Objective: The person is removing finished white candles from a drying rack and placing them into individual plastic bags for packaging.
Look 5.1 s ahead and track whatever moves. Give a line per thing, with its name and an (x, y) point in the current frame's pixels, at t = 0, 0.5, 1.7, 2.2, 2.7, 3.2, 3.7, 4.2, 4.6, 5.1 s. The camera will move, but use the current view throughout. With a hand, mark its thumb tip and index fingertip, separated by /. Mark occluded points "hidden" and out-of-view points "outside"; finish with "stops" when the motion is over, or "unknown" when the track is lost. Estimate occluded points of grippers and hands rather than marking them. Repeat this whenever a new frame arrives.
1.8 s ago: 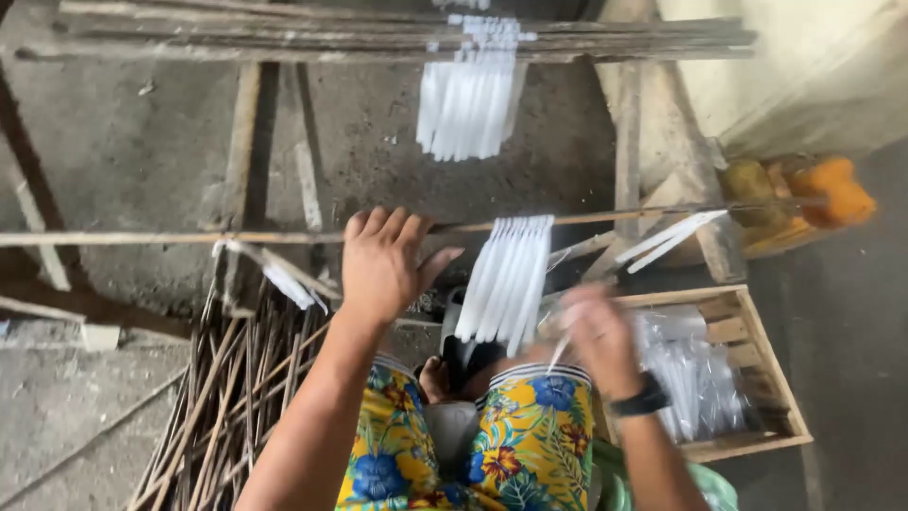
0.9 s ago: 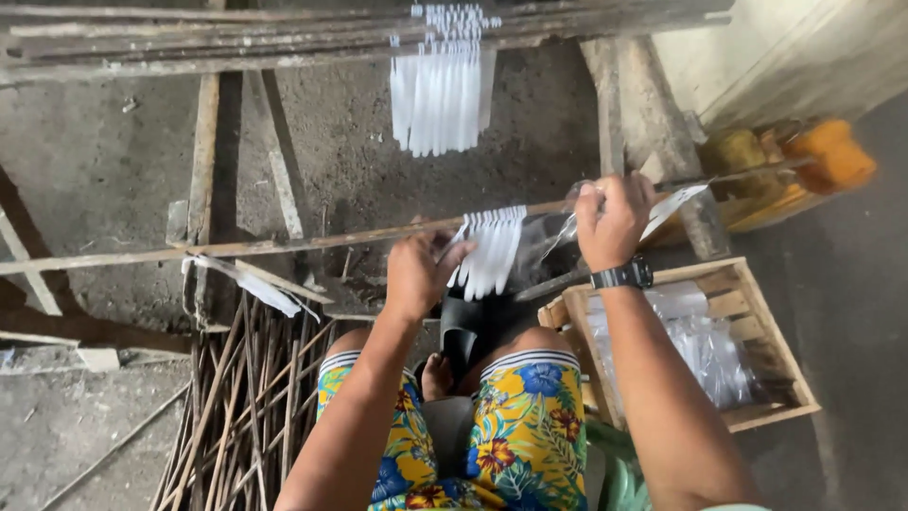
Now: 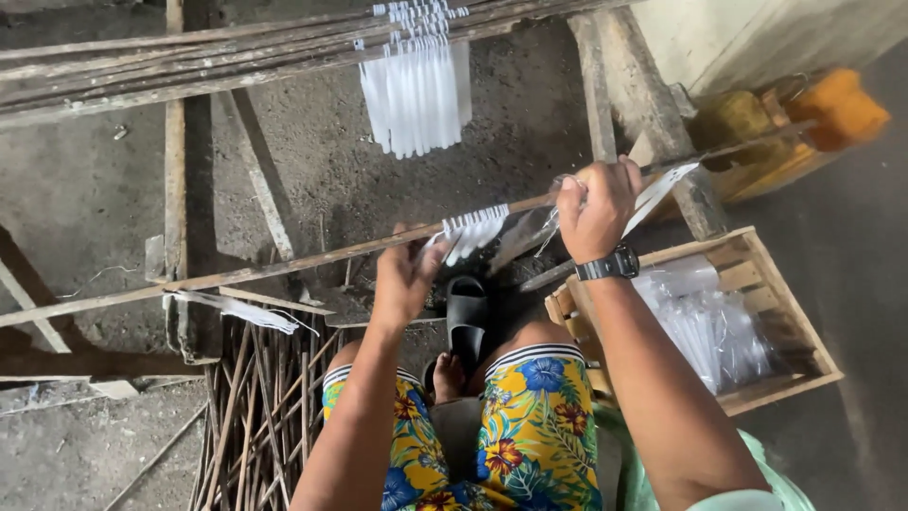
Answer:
long thin wooden stick: (404, 237) (401, 237) (401, 235) (390, 231) (355, 226) (322, 208) (314, 203) (284, 186) (306, 191) (280, 193)
bunch of white candles: (450, 247) (459, 266) (440, 293) (331, 329) (298, 344) (252, 312) (218, 327) (194, 317) (190, 276) (236, 332)
clear plastic bag: (528, 238) (536, 238) (541, 234) (548, 224) (421, 283) (375, 267) (372, 259) (397, 249) (395, 247) (404, 242)
left hand: (446, 245)/(433, 237) (463, 248)/(439, 253) (448, 239)/(449, 256) (324, 283)/(327, 275) (305, 296)/(305, 298) (260, 231)/(271, 247) (207, 229)/(222, 262) (169, 210)/(189, 228) (114, 191)/(150, 199) (210, 225)/(225, 237)
right hand: (569, 176)/(577, 189) (569, 176)/(579, 192) (569, 176)/(579, 190) (565, 170)/(577, 178) (378, 261)/(402, 257) (375, 234)/(408, 232) (371, 224)/(410, 231) (377, 205)/(417, 219) (376, 212)/(416, 224) (399, 206)/(439, 222)

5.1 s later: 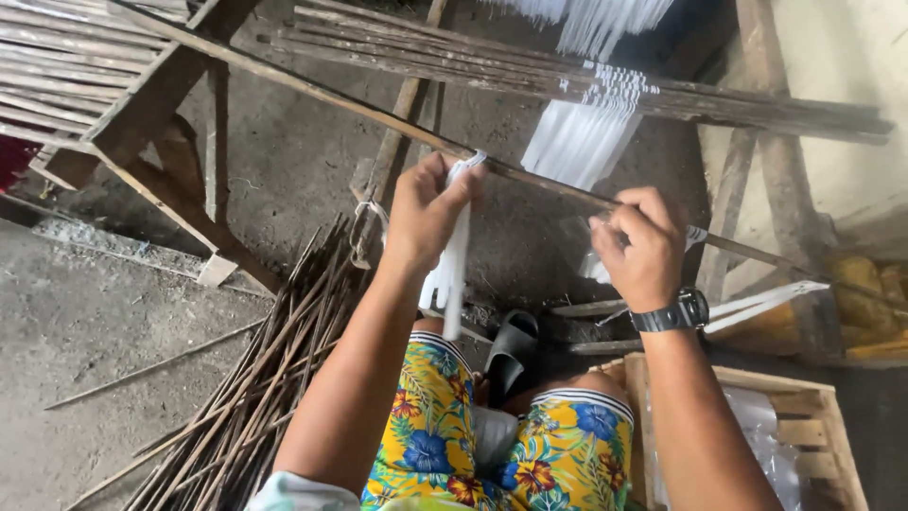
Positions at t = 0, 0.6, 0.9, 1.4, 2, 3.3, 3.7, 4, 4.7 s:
long thin wooden stick: (504, 170) (494, 172) (488, 169) (495, 151) (531, 181) (485, 240) stops
bunch of white candles: (451, 253) (446, 210) (463, 221) (428, 222) (78, 187) (530, 371) (518, 384) (499, 427) (505, 411)
clear plastic bag: (582, 244) (588, 252) (588, 254) (598, 257) (603, 261) (553, 383) (554, 354) (541, 353) (521, 376)
left hand: (481, 168)/(474, 183) (430, 114)/(422, 127) (479, 149)/(473, 152) (465, 232)/(464, 236) (38, 119)/(26, 143) (545, 396)/(542, 395) (545, 390)/(528, 382) (527, 423)/(520, 421) (523, 392)/(512, 382)
right hand: (595, 215)/(619, 240) (598, 221)/(619, 242) (596, 215)/(620, 243) (625, 206)/(643, 239) (616, 214)/(633, 237) (560, 376)/(553, 394) (565, 384)/(565, 385) (555, 381)/(553, 369) (526, 379)/(513, 375)

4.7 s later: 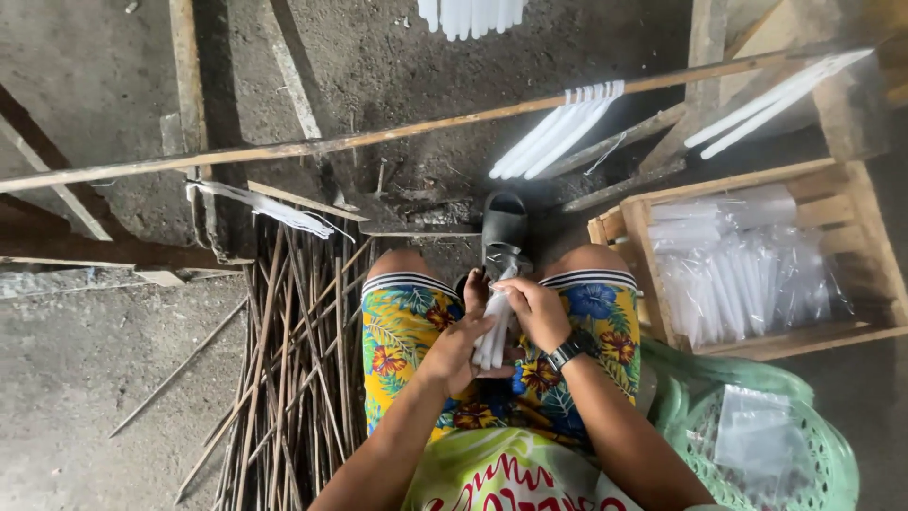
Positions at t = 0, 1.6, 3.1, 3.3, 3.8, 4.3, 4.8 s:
bunch of white candles: (494, 326) (593, 287) (750, 281) stops
clear plastic bag: (501, 284) (593, 287) (750, 281) stops
clear plastic bag: hidden hidden hidden hidden (776, 439) (768, 449) (757, 432)
left hand: (500, 312)/(492, 296) (567, 314)/(551, 279) (521, 318)/(513, 319) (497, 324)/(483, 313) (540, 334)/(528, 323) (518, 351)/(508, 336) (632, 417)/(626, 349)
right hand: (506, 286)/(493, 284) (653, 285)/(629, 265) (803, 261)/(795, 249) outside/(895, 324) (798, 471)/(840, 455) (819, 493)/(806, 481) (800, 455)/(788, 442)

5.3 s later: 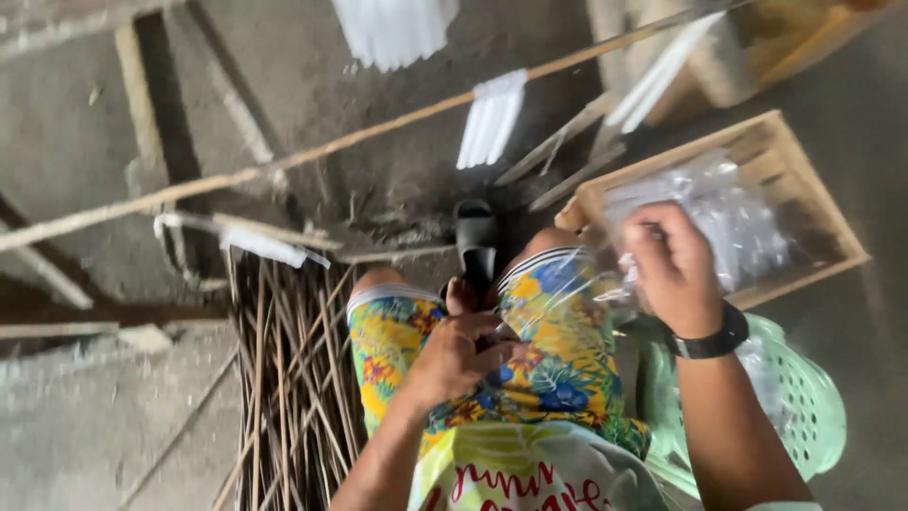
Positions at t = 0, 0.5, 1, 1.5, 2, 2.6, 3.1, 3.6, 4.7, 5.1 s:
long thin wooden stick: (355, 138) (355, 138) (355, 138) (355, 138) (355, 138) (355, 138) (355, 138) (393, 132) (409, 133) (381, 133)
bunch of white candles: (480, 125) (480, 125) (480, 125) (480, 125) (480, 125) (480, 125) (480, 125) (492, 124) (478, 161) (409, 183)
clear plastic bag: (575, 295) (546, 288) (509, 271) (481, 248) (479, 276) (477, 277) (544, 166) (548, 133) stops
left hand: (520, 350)/(516, 347) (458, 313)/(464, 316) (466, 280)/(461, 302) (480, 288)/(479, 296) (469, 293)/(469, 307) (450, 283)/(458, 293) (455, 168)/(448, 161) (492, 125)/(475, 130) (483, 129)/(476, 145) (428, 146)/(421, 149)
right hand: (635, 228)/(628, 223) (664, 241)/(664, 245) (508, 302)/(504, 273) (491, 296)/(490, 278) (482, 304)/(487, 297) (495, 285)/(502, 277) (620, 143)/(623, 140) (572, 88)/(582, 83) (577, 93)/(583, 90) (574, 100)/(580, 94)

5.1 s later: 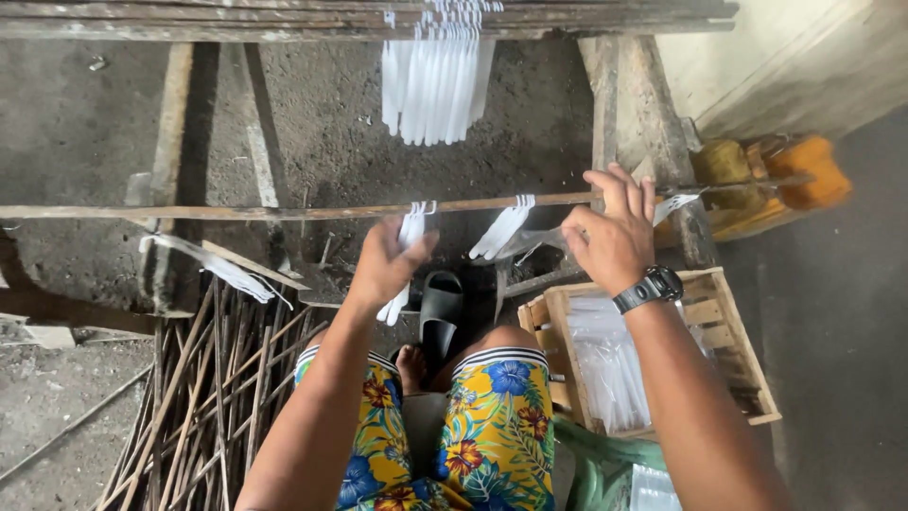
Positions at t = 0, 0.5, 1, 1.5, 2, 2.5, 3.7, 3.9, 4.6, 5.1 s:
long thin wooden stick: (390, 210) (386, 224) (369, 198) (362, 195) (343, 185) (308, 176) (304, 181) (338, 184) (355, 173) (322, 191)
bunch of white candles: (403, 263) (368, 307) (280, 287) (271, 280) (238, 258) (223, 271) (262, 264) (248, 271) (175, 291) (182, 278)
clear plastic bag: (536, 247) (437, 281) (404, 243) (396, 237) (396, 225) (390, 213) (368, 237) (348, 261) (371, 239) (364, 244)
left hand: (433, 237)/(423, 236) (410, 303)/(406, 301) (329, 265)/(326, 263) (302, 196)/(316, 218) (274, 174)/(276, 172) (265, 157)/(276, 160) (267, 170)/(271, 161) (296, 181)/(298, 175) (245, 279)/(251, 270) (213, 169)/(224, 166)
right hand: (567, 232)/(574, 229) (437, 251)/(438, 250) (440, 216)/(441, 214) (436, 210)/(436, 208) (424, 204)/(426, 203) (437, 197)/(439, 197) (378, 200)/(374, 205) (384, 198)/(382, 204) (406, 194)/(404, 199) (394, 207)/(389, 211)

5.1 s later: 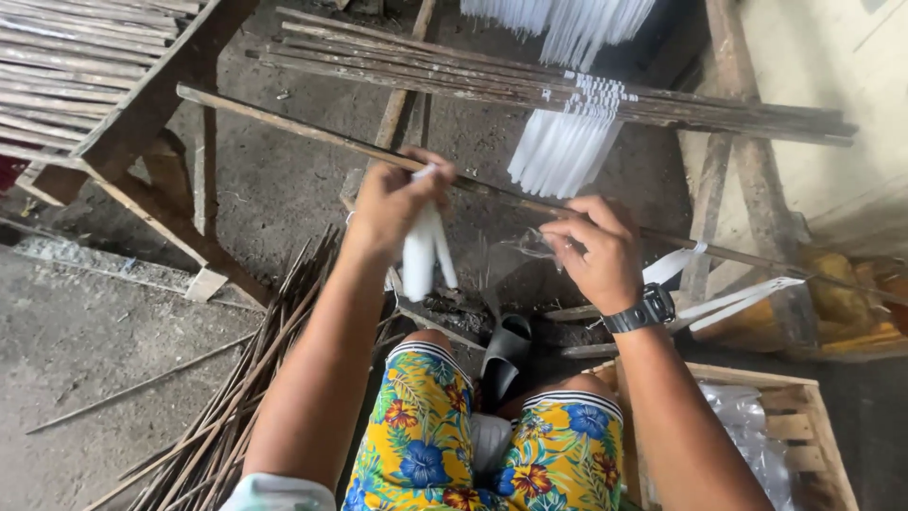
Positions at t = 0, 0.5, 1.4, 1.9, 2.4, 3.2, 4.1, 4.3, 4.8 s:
long thin wooden stick: (522, 202) (533, 195) (542, 214) (535, 234) stops
bunch of white candles: (424, 237) (332, 231) (186, 287) (458, 468) (511, 338) (502, 423) (499, 393) (516, 390) (565, 380)
clear plastic bag: (519, 253) (524, 246) (517, 259) (537, 300) (531, 340) (527, 355) (503, 390) (518, 390) (565, 380)
left hand: (452, 174)/(452, 174) (340, 118)/(342, 125) (79, 140)/(94, 161) (470, 500)/(480, 495) (537, 369)/(522, 371) (517, 431)/(521, 429) (496, 358)/(479, 364) (513, 368)/(503, 358) (524, 397)/(525, 387)
right hand: (550, 230)/(547, 231) (560, 226)/(557, 224) (551, 236)/(549, 240) (575, 302)/(575, 295) (531, 368)/(532, 361) (544, 367)/(537, 355) (510, 385)/(505, 380) (517, 381)/(513, 374) (541, 379)/(540, 360)

